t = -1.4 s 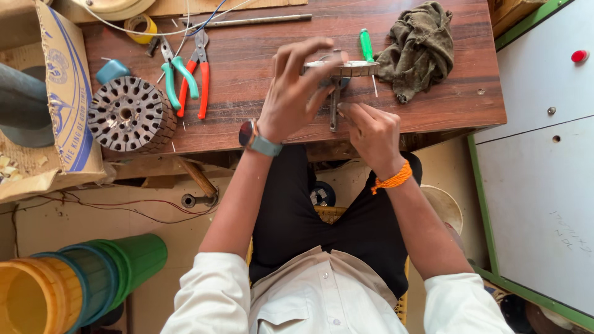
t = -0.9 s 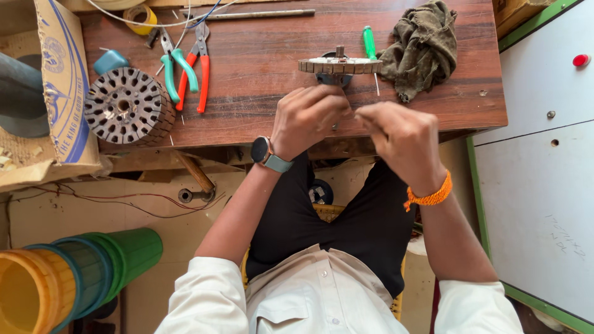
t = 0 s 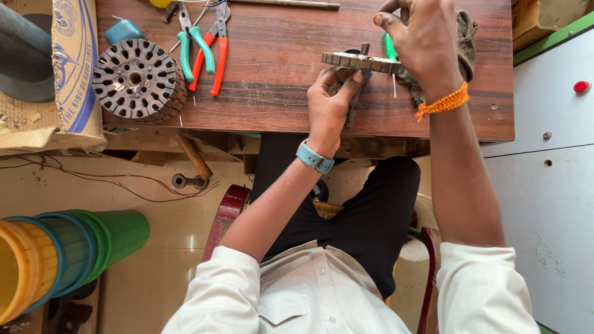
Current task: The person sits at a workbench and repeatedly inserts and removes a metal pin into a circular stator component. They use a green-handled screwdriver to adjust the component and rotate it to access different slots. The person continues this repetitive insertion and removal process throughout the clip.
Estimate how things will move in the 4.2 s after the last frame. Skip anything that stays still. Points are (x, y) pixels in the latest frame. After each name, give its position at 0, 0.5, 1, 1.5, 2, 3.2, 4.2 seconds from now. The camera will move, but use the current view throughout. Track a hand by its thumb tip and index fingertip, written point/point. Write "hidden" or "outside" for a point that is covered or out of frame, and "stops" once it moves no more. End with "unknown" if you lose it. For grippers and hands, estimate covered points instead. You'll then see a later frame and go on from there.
thin metal wire pin: (374, 28) (412, 27) (376, 86) (349, 128) (367, 57) (398, 61) (369, 113)
left hand: (360, 73)/(359, 70) (361, 75)/(367, 47) (355, 79)/(361, 55) (345, 110)/(356, 100) (356, 85)/(353, 87) (368, 80)/(373, 52) (356, 107)/(355, 95)
right hand: (376, 13)/(381, 11) (421, 12)/(422, 10) (384, 92)/(387, 95) (355, 135)/(354, 128) (377, 51)/(381, 52) (406, 63)/(407, 63) (375, 115)/(377, 111)

